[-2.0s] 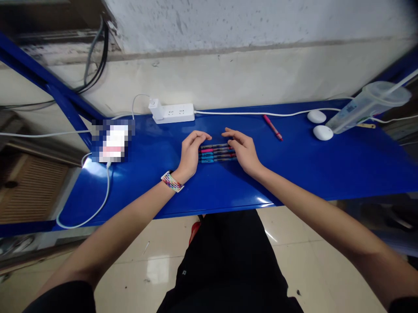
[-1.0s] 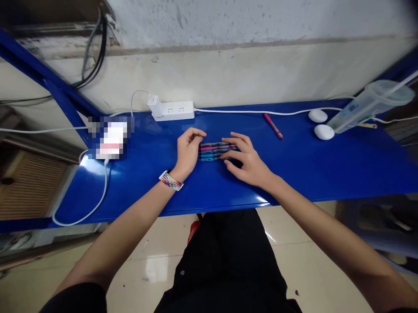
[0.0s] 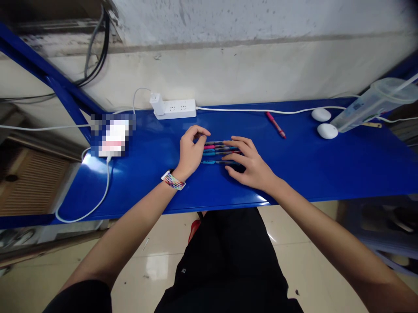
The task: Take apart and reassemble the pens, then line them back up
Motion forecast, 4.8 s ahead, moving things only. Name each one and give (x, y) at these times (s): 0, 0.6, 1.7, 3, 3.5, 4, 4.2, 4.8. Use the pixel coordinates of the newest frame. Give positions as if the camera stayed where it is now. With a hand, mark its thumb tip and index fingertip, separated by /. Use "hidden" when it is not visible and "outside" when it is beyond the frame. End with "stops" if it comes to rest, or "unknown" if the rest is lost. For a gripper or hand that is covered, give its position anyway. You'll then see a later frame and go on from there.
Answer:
blue pen with blue clicker: (219, 162) (220, 161) (222, 125) (220, 121) (219, 116) (220, 114) stops
left hand: (204, 135)/(210, 137) (205, 136)/(210, 136) (213, 132)/(215, 127) (208, 117)/(206, 121) (201, 113)/(198, 121) (197, 119)/(198, 114) (197, 118)/(196, 114) (196, 109)/(194, 121)
right hand: (227, 166)/(222, 163) (229, 164)/(226, 164) (236, 122)/(238, 120) (232, 118)/(234, 119) (237, 114)/(238, 115) (243, 112)/(245, 113) (245, 112)/(247, 111) (250, 112)/(250, 107)

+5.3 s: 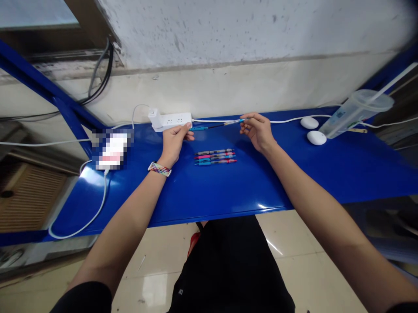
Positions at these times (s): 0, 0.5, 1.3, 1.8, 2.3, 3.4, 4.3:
blue pen with blue clicker: (216, 125) (217, 126) (217, 130) (216, 131) (219, 133) (214, 130) (216, 128)
left hand: (190, 123)/(192, 133) (190, 121)/(192, 136) (204, 132)/(200, 137) (203, 132)/(203, 127) (207, 136)/(208, 135) (205, 135)/(205, 130) (205, 135)/(202, 130)
right hand: (243, 123)/(242, 119) (242, 123)/(241, 119) (232, 130)/(232, 129) (231, 131)/(230, 129) (230, 133)/(230, 130) (233, 125)/(226, 123) (236, 123)/(230, 119)

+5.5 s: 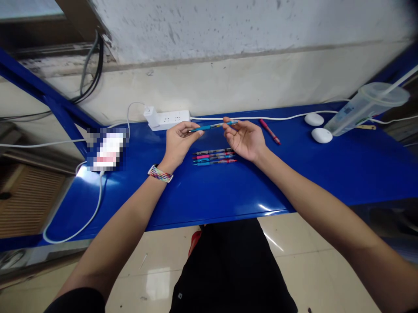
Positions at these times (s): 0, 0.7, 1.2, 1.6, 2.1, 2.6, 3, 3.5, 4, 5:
blue pen with blue clicker: (214, 126) (215, 125) (215, 126) (215, 126) (215, 126) (216, 125) (217, 125) (218, 125) (217, 125) (217, 141)
left hand: (205, 133)/(199, 129) (204, 131)/(199, 127) (204, 132)/(199, 127) (205, 132)/(200, 128) (204, 133)/(200, 128) (205, 132)/(200, 129) (205, 133)/(200, 128) (206, 133)/(201, 130) (206, 133)/(201, 129) (207, 144)/(207, 143)
right hand: (235, 121)/(225, 118) (237, 119)/(228, 115) (238, 121)/(229, 117) (238, 121)/(230, 116) (239, 119)/(230, 116) (239, 119)/(232, 118) (237, 118)/(229, 119) (239, 118)/(231, 116) (239, 117)/(229, 119) (227, 143)/(226, 143)

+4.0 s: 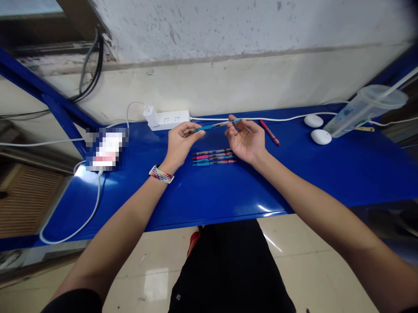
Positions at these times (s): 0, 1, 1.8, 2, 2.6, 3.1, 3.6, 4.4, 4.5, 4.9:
blue pen with blue clicker: (217, 125) (217, 142) (216, 148) stops
blue pen with red clicker: (214, 163) (214, 163) (214, 163) (214, 163) (214, 163) (214, 163) (213, 164) (212, 168) (212, 162) (213, 139)
left hand: (205, 133)/(200, 130) (206, 144)/(206, 144) (202, 150)/(206, 151) (202, 150)/(206, 151) (202, 150)/(206, 151) (202, 147)/(206, 150) (203, 146)/(206, 150) (204, 142)/(206, 150) (204, 139)/(206, 148) (208, 140)/(206, 143)
right hand: (238, 118)/(229, 119) (226, 143)/(225, 143) (229, 147)/(225, 148) (229, 147)/(225, 148) (229, 148)/(225, 149) (228, 146)/(225, 147) (216, 165)/(217, 168) (219, 169)/(219, 169) (219, 164)/(219, 164) (219, 137)/(221, 142)

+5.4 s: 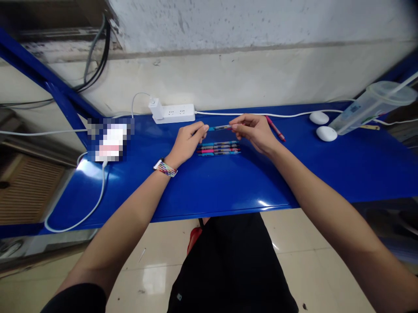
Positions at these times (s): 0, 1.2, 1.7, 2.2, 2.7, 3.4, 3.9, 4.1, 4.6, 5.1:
blue pen with red clicker: (221, 128) (220, 122) (221, 117) (222, 116) (222, 115) (223, 115) (224, 116) (224, 116) (225, 121) (223, 122)
left hand: (210, 124)/(204, 139) (204, 119)/(202, 130) (199, 122)/(201, 117) (198, 121)/(200, 116) (196, 116)/(197, 119) (196, 117)/(197, 117) (196, 117)/(198, 118) (197, 117)/(198, 118) (207, 122)/(206, 128) (208, 127)/(206, 124)
right hand: (229, 127)/(232, 125) (234, 125)/(236, 120) (246, 117)/(246, 114) (245, 118)/(246, 113) (242, 116)/(245, 111) (246, 116)/(246, 111) (246, 116)/(247, 111) (246, 115)/(247, 111) (236, 124)/(237, 119) (235, 123)/(236, 119)

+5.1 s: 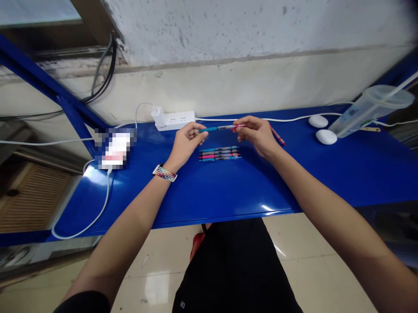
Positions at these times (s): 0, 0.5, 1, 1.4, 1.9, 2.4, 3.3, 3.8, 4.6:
right hand: (235, 129)/(235, 125) (234, 131)/(233, 126) (233, 131)/(233, 126) (233, 131)/(233, 127) (233, 130)/(233, 126) (233, 130)/(233, 127) (241, 116)/(229, 121) (241, 120)/(233, 115) (241, 122)/(235, 116)

